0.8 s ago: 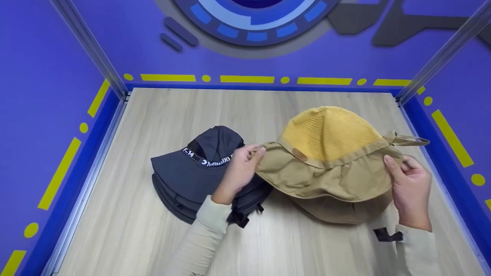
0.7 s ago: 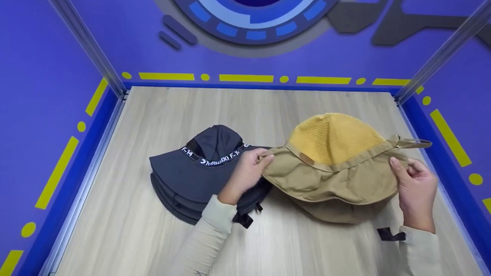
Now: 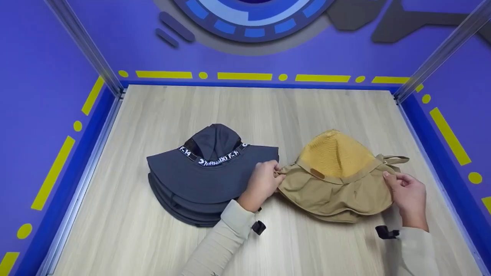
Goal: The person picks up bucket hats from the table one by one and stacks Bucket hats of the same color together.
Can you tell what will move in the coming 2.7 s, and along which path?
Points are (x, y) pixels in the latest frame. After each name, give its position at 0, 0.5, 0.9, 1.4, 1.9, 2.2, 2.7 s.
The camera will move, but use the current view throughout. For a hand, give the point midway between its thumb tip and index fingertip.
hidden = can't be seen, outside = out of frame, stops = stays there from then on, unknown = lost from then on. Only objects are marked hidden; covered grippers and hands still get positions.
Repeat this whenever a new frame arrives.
yellow and khaki bucket hat: (336, 174) (339, 173) (338, 173) (340, 171) (338, 163) (338, 158) (339, 159)
left hand: (285, 176) (287, 175) (277, 173) (232, 178) unknown
right hand: (387, 177) (398, 173) (398, 167) (320, 178) (317, 169) (318, 163) (318, 163)

